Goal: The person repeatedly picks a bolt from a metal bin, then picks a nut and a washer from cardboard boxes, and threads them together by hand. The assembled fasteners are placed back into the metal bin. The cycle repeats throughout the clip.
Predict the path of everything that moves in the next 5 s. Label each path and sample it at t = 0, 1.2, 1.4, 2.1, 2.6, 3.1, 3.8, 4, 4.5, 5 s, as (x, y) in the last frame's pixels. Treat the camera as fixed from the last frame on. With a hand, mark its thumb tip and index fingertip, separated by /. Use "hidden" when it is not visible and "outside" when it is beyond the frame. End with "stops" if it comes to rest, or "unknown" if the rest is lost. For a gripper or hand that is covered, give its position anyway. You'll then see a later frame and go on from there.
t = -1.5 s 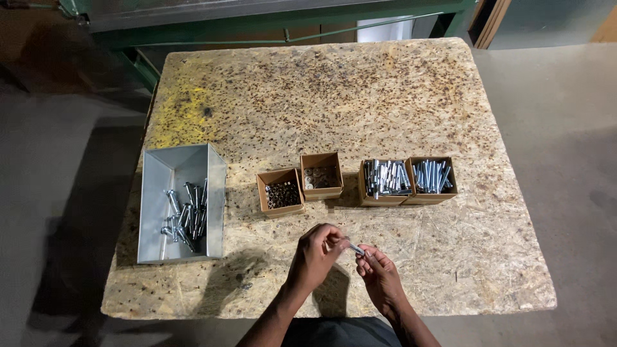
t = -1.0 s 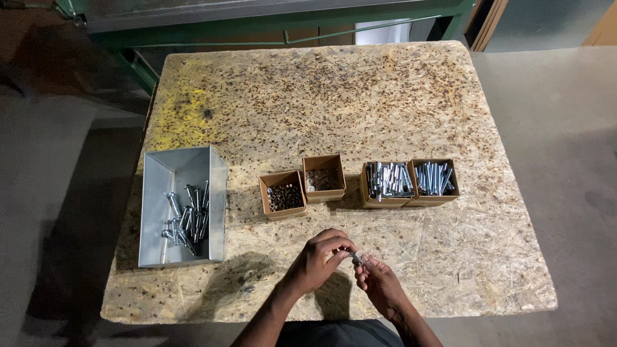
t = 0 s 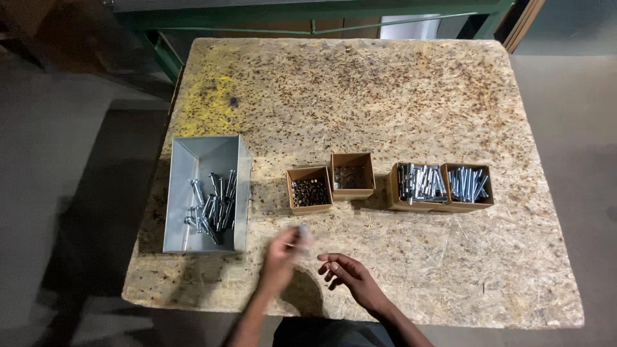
silver bolt: hidden hidden hidden (467, 211) (421, 222) (411, 225) (402, 275) (400, 278) (405, 274) (403, 271)
silver metal sleeve: hidden hidden hidden (418, 181) (414, 199) (412, 221) hidden hidden hidden hidden
left hand: (308, 235)/(313, 233) (367, 205)/(373, 197) (409, 200)/(413, 186) (425, 183)/(428, 176) (414, 185)/(410, 176) (412, 206)/(412, 198) (352, 176)/(355, 166) (352, 176)/(357, 179) (353, 174)/(358, 172) (352, 164)/(357, 168)
right hand: (332, 265)/(318, 259) (469, 194)/(469, 193) (467, 197)/(471, 193) (462, 222)/(460, 221) (429, 235)/(426, 230) (426, 237)/(418, 228) (399, 258)/(397, 255) (403, 264)/(399, 258) (411, 260)/(410, 257) (415, 258)/(417, 254)

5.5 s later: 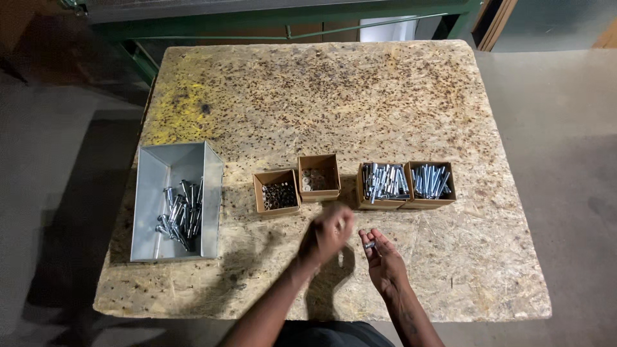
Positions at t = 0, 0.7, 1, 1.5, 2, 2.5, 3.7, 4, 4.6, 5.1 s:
silver bolt: (370, 245) (360, 241) (359, 241) (350, 239) (338, 240) (337, 245) (334, 245) (336, 245) (333, 248) (323, 246)
flat metal washer: hidden (355, 240) (354, 239) (348, 237) (337, 237) (337, 243) (334, 241) (336, 241) (333, 244) (320, 239)
left hand: (350, 221)/(349, 220) (350, 246)/(354, 243) (353, 249)/(352, 240) (338, 237)/(341, 230) (329, 248)/(335, 224) (283, 189)/(288, 195) (287, 195)/(294, 192) (288, 197)/(294, 198) (290, 199)/(296, 198) (309, 234)/(310, 226)
right hand: (375, 238)/(373, 232) (363, 235)/(361, 228) (360, 236)/(359, 229) (350, 242)/(343, 234) (340, 247)/(333, 238) (339, 250)/(331, 246) (336, 251)/(329, 248) (337, 252)/(330, 250) (335, 256)/(328, 252) (329, 256)/(320, 248)

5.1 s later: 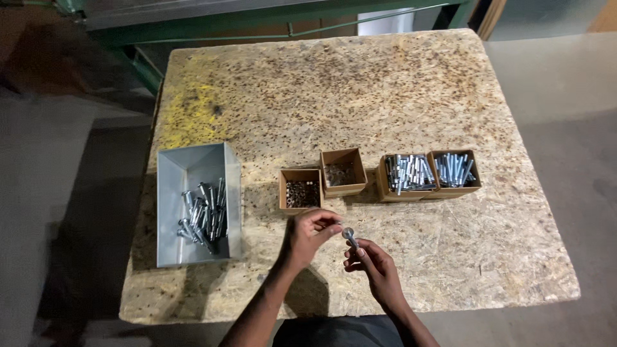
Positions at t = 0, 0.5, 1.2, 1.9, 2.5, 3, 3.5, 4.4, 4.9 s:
silver bolt: (352, 240) (351, 243) (355, 241) (354, 243) (347, 245) (341, 251) (335, 253) (315, 256) (305, 256)
left hand: (340, 229)/(340, 220) (343, 241)/(347, 229) (348, 235)/(343, 232) (343, 244)/(336, 231) (332, 246)/(335, 236) (328, 247)/(326, 244) (320, 250)/(317, 250) (298, 250)/(299, 255) (289, 254)/(287, 256)
right hand: (359, 250)/(348, 243) (357, 251)/(346, 242) (363, 250)/(354, 240) (364, 252)/(357, 238) (360, 254)/(349, 239) (354, 256)/(343, 245) (348, 257)/(339, 246) (332, 260)/(322, 252) (320, 259)/(309, 252)

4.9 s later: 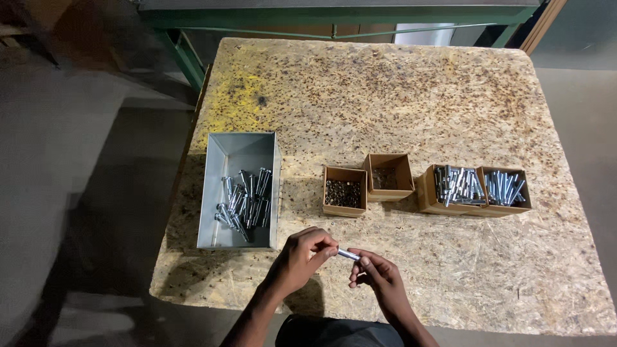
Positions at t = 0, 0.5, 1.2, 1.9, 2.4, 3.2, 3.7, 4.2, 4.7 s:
silver bolt: (348, 254) (243, 200) hidden hidden hidden hidden hidden hidden hidden
silver bolt: hidden hidden hidden hidden hidden (465, 222) (461, 244) (443, 261) (449, 273)
silver metal sleeve: hidden hidden hidden hidden (427, 169) (452, 193) hidden hidden hidden
left hand: (337, 249)/(334, 251) (230, 202)/(230, 197) (235, 192)/(245, 185) (438, 197)/(439, 185) (435, 172)/(428, 167) (450, 186)/(445, 182) (464, 241)/(464, 230) (374, 173)/(380, 177) (388, 165)/(393, 167)
right hand: (362, 260)/(348, 251) (360, 270)/(348, 262) (500, 219)/(501, 215) (481, 199)/(484, 200) (478, 197)/(478, 203) (474, 234)/(468, 229) (462, 242)/(451, 242) (441, 270)/(430, 263) (450, 281)/(437, 274)

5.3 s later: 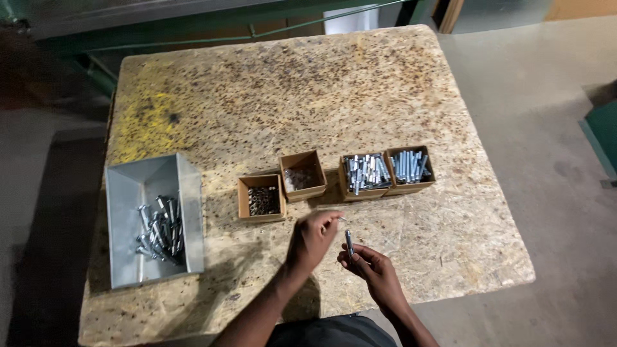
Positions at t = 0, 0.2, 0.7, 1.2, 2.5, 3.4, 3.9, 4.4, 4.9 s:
silver bolt: (349, 244) (344, 242) (334, 241) (327, 245) (333, 251) (327, 253) (320, 254) stops
flat metal washer: (342, 218) (340, 227) (332, 235) (327, 240) (333, 246) (327, 248) (318, 250) hidden hidden
left hand: (336, 222)/(340, 214) (332, 231)/(339, 223) (325, 251)/(333, 237) (265, 197)/(267, 197) (269, 193)/(273, 195) (276, 192)/(274, 192) (311, 248)/(309, 250) (307, 247)/(306, 251) (315, 255)/(310, 251)
right hand: (353, 255)/(341, 248) (346, 254)/(335, 246) (335, 253)/(326, 244) (329, 254)/(318, 250) (336, 259)/(327, 255) (331, 261)/(321, 255) (323, 262)/(315, 253) (327, 263)/(320, 251) (327, 263)/(320, 250)

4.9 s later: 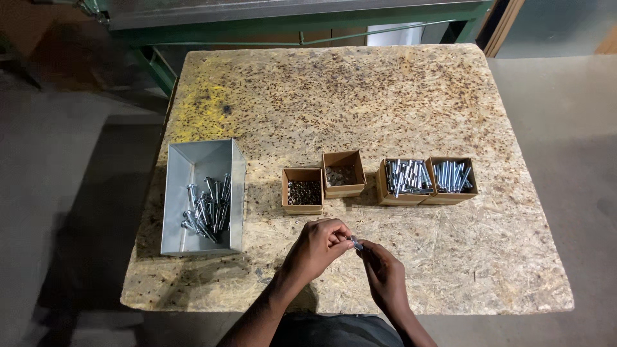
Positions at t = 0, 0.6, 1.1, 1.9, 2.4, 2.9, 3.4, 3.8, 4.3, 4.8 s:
silver bolt: (358, 246) (352, 245) (342, 247) (319, 247) (259, 230) hidden hidden hidden hidden hidden
silver bolt: hidden hidden hidden hidden hidden hidden hidden (472, 176) (506, 193) (436, 233)
left hand: (353, 245)/(349, 240) (347, 242)/(342, 238) (334, 250)/(342, 241) (316, 254)/(317, 228) (255, 226)/(260, 222) (210, 212)/(212, 204) (272, 189)/(281, 181) (355, 190)/(364, 184) (414, 185)/(417, 163) (410, 178)/(424, 167)
right hand: (361, 256)/(355, 244) (354, 254)/(346, 244) (348, 257)/(341, 244) (327, 258)/(320, 248) (311, 261)/(308, 244) (375, 250)/(372, 238) (472, 185)/(474, 170) (467, 175)/(468, 169) (502, 188)/(504, 184) (436, 233)/(434, 226)

